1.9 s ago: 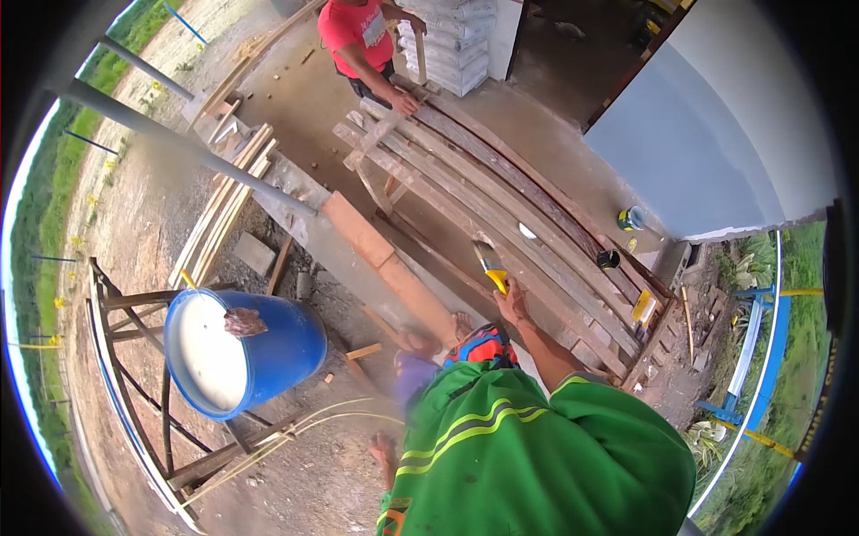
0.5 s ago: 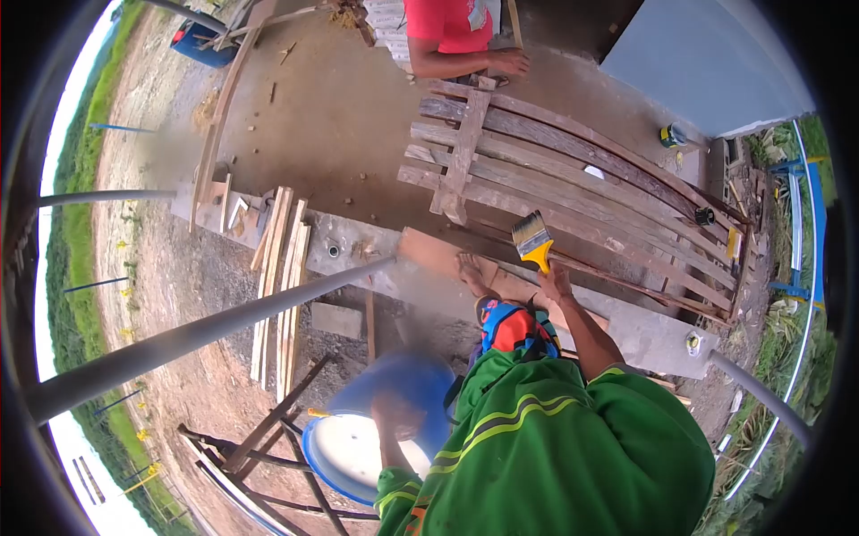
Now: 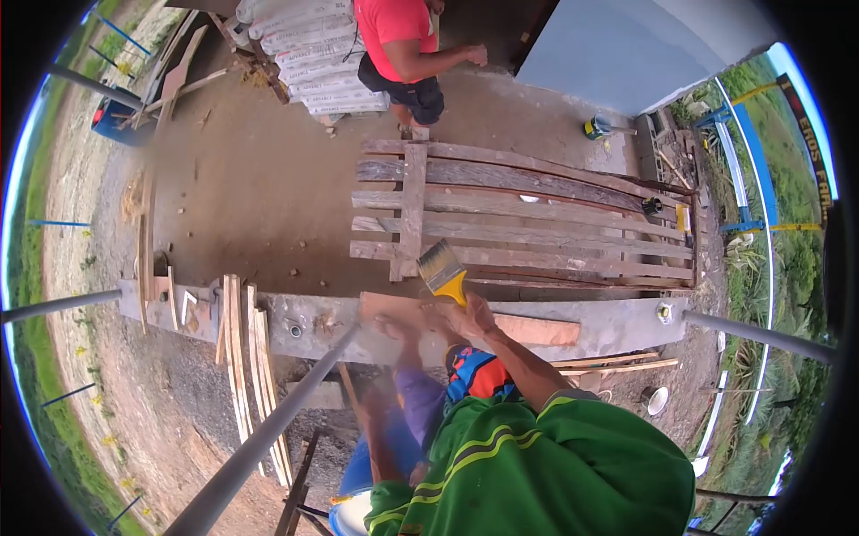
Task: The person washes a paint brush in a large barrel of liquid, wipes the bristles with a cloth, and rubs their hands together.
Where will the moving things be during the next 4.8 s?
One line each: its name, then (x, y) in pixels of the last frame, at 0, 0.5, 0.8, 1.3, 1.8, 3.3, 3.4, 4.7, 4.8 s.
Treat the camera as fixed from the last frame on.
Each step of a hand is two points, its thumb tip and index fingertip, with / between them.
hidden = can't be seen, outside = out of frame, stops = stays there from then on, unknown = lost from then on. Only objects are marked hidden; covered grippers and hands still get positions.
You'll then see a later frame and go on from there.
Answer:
yellow-handled paint brush: (447, 277) (441, 260) (383, 235) (311, 185) (317, 178) (325, 178) (325, 179) hidden hidden
left hand: (367, 389)/(376, 395) (344, 362)/(342, 364) (327, 358)/(320, 360) (331, 370)/(319, 370) (315, 372)/(308, 382) (238, 263)/(241, 273) (234, 255)/(237, 264) (255, 176)/(259, 180) (256, 166)/(260, 170)
right hand: (454, 305)/(462, 301) (445, 288)/(451, 283) (392, 259)/(398, 254) (326, 196)/(332, 191) (327, 189)/(334, 185) (331, 186)/(338, 184) (333, 188)/(340, 185) (323, 207)/(329, 212) (316, 211)/(321, 219)

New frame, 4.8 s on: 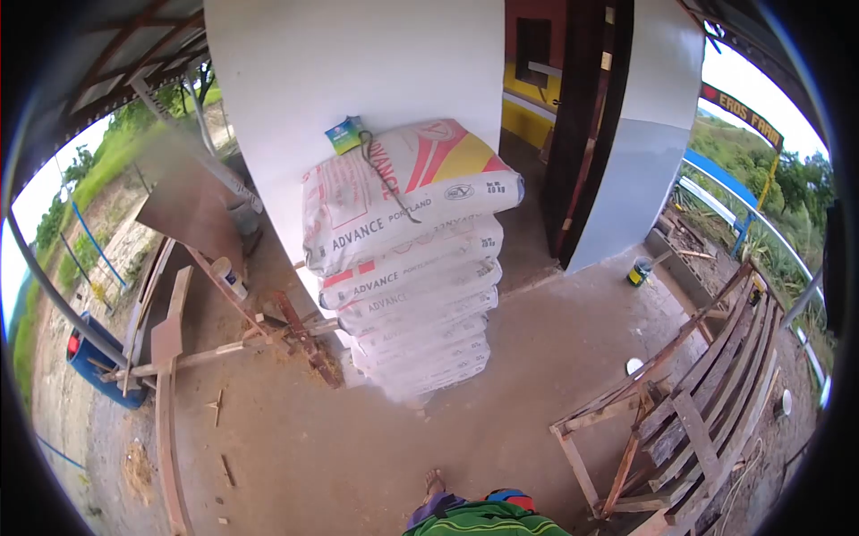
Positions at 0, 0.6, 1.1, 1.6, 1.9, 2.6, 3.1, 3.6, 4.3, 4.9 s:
yellow-handled paint brush: hidden (567, 413) (636, 335) (687, 326) (702, 317) (759, 334) (764, 335) (752, 325) (748, 339) (746, 338)
left hand: (400, 507)/(406, 509) (413, 393)/(415, 395) (483, 364)/(481, 367) (544, 297)/(543, 300) (568, 290)/(567, 294) (616, 261)/(614, 265) (638, 254)/(635, 257) (666, 244)/(664, 245) (649, 247)/(645, 251) (655, 260)/(650, 264)
right hand: (571, 528)/(577, 530) (562, 430)/(565, 437) (625, 348)/(633, 353) (678, 316)/(677, 327) (695, 305)/(690, 311) (756, 320)/(750, 325) (759, 314)/(755, 320) (747, 305)/(745, 312) (745, 321)/(745, 326) (728, 275)/(728, 276)

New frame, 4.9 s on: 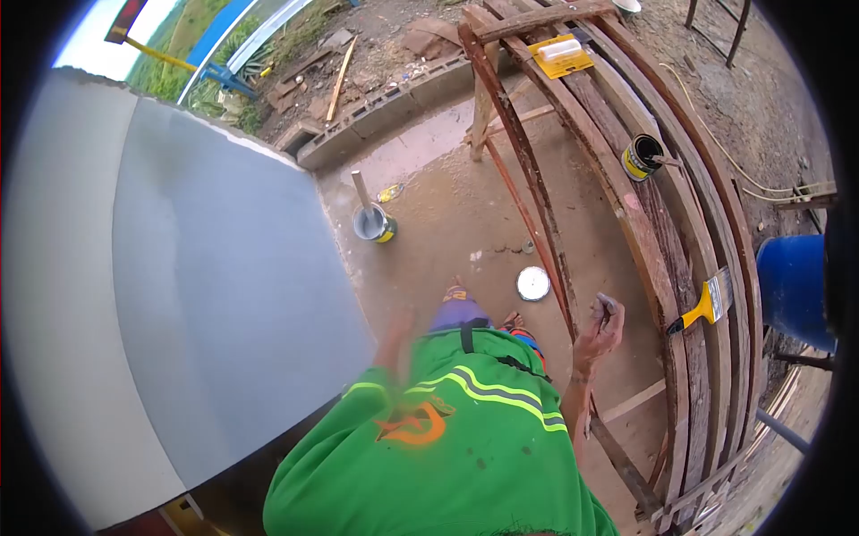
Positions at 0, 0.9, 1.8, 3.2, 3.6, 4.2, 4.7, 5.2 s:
left hand: (410, 307)/(414, 312) (361, 292)/(363, 298) (435, 323)/(442, 324) (546, 422)/(535, 413) (567, 339)/(563, 335) outside outside outside
right hand: (602, 303)/(602, 298) (523, 265)/(526, 268) (346, 110)/(365, 113) (405, 527)/(444, 527) outside/(496, 533) outside outside outside

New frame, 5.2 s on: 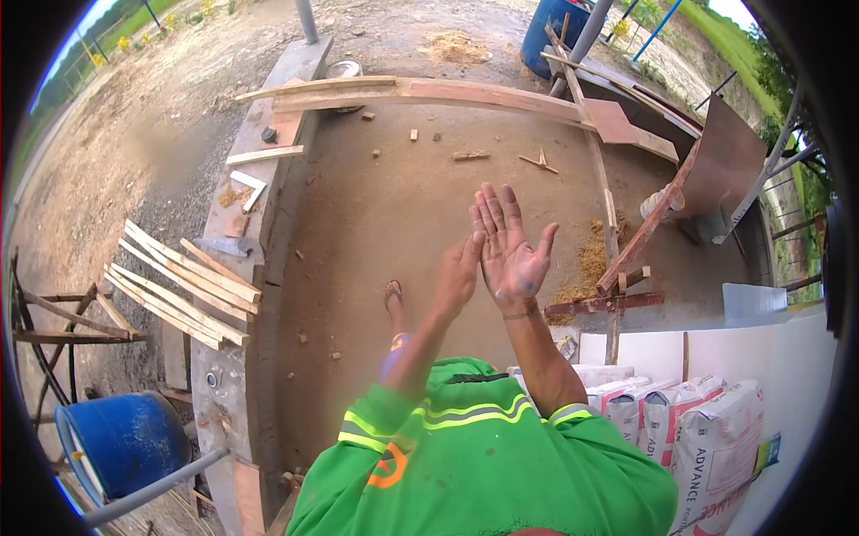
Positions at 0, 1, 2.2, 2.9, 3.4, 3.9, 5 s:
left hand: (475, 232)/(488, 245) (574, 93)/(578, 107) (550, 60)/(561, 84) (551, 54)/(564, 71) (548, 56)/(563, 65) (547, 40)/(553, 65) (514, 81)/(512, 94)
right hand: (561, 222)/(506, 188) (603, 94)/(599, 94) (559, 98)/(574, 118) (562, 66)/(569, 82) (549, 59)/(558, 74) (558, 94)/(566, 106) (525, 82)/(525, 83)

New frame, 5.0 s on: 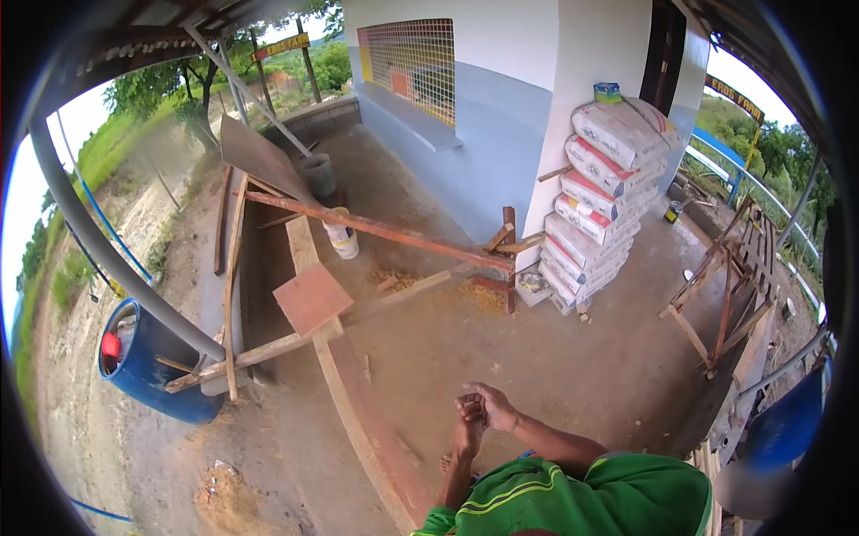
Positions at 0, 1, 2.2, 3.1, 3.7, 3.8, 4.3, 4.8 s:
left hand: (456, 407)/(478, 400) (613, 459)/(606, 454) (581, 450)/(578, 439) (472, 526)/(468, 531) (479, 502)/(478, 499) (485, 511)/(473, 512) (482, 532)/outside (470, 520)/(450, 520)
right hand: (478, 386)/(464, 389) (618, 431)/(607, 429) (617, 426)/(606, 426) (616, 497)/(615, 496) (604, 454)/(606, 451) (600, 458)/(603, 455) (613, 490)/(612, 490) (619, 472)/(614, 474)

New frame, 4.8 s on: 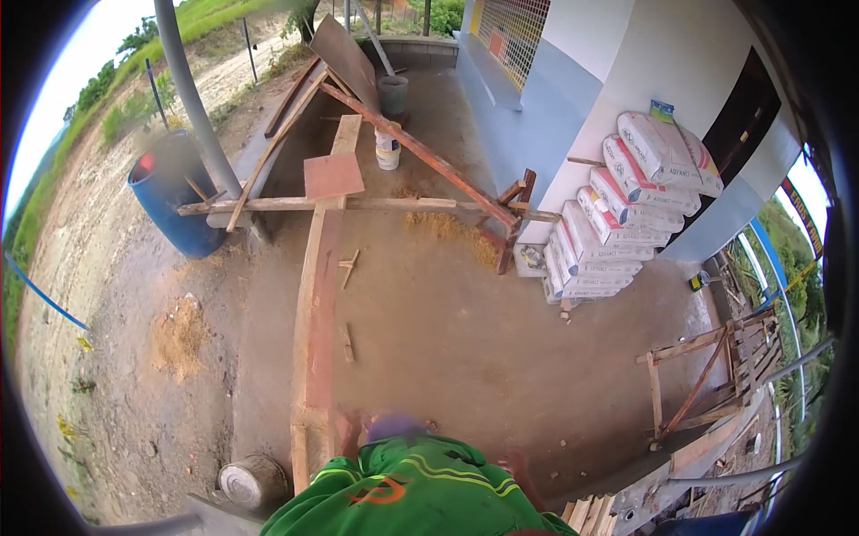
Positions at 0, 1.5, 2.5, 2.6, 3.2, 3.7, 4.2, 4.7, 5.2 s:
left hand: (350, 410)/(335, 401) (286, 419)/(293, 420) (300, 424)/(305, 428) (295, 423)/(304, 425) (398, 361)/(392, 327) (369, 355)/(373, 317) (347, 349)/(368, 336) (333, 350)/(333, 308) (350, 353)/(347, 324)
right hand: (507, 454)/(502, 453) (487, 402)/(491, 401) (472, 415)/(480, 418) (469, 410)/(477, 412) (402, 350)/(368, 350) (378, 351)/(367, 354) (358, 330)/(369, 321) (310, 344)/(328, 311) (355, 349)/(346, 340)

